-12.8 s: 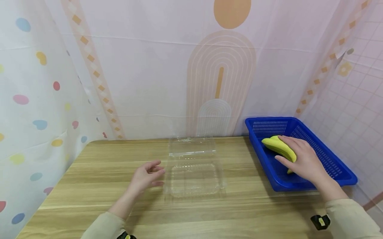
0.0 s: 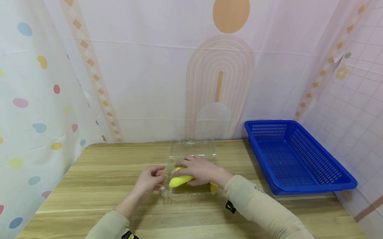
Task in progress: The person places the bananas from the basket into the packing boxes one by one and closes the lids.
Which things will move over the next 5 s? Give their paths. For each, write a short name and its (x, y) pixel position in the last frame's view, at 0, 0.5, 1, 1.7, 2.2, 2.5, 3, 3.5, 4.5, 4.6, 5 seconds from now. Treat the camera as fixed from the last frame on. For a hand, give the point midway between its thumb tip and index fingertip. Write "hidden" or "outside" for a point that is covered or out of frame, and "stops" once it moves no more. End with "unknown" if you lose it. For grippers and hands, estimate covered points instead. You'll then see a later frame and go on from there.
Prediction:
bunch of yellow bananas: (188, 177) (188, 176) (195, 171) stops
left hand: (158, 171) (158, 171) (158, 171) (158, 171) (158, 171) (155, 167) (152, 156) (153, 149) (157, 146) (158, 146) (157, 142)
right hand: (172, 178) (172, 177) (179, 175) (191, 162) (202, 149) (207, 145) (212, 142) (213, 143) (208, 144) (208, 143) (209, 140)

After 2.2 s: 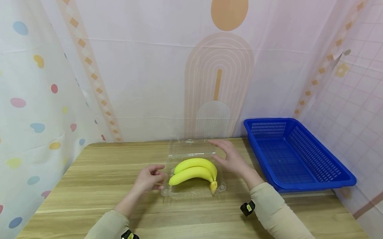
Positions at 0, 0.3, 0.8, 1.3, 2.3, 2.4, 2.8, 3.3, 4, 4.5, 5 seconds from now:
clear plastic clamshell box: (193, 171) (193, 171) (193, 171) (193, 171) (193, 171) (193, 170) (193, 167) stops
left hand: (157, 170) (154, 167) (152, 155) (153, 148) (157, 145) (157, 145) (157, 142) (157, 136) (157, 138) (157, 141) (156, 145)
right hand: (201, 148) (206, 144) (211, 141) (212, 141) (208, 142) (207, 142) (209, 138) (208, 133) (210, 134) (210, 138) (212, 142)

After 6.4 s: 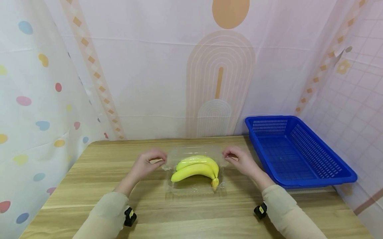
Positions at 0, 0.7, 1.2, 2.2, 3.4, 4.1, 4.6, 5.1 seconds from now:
left hand: (157, 161) (158, 167) (158, 170) (157, 171) (158, 171) (159, 177) stops
right hand: (215, 157) (216, 165) (216, 166) (216, 168) (217, 171) (216, 172) (214, 175) (214, 176)

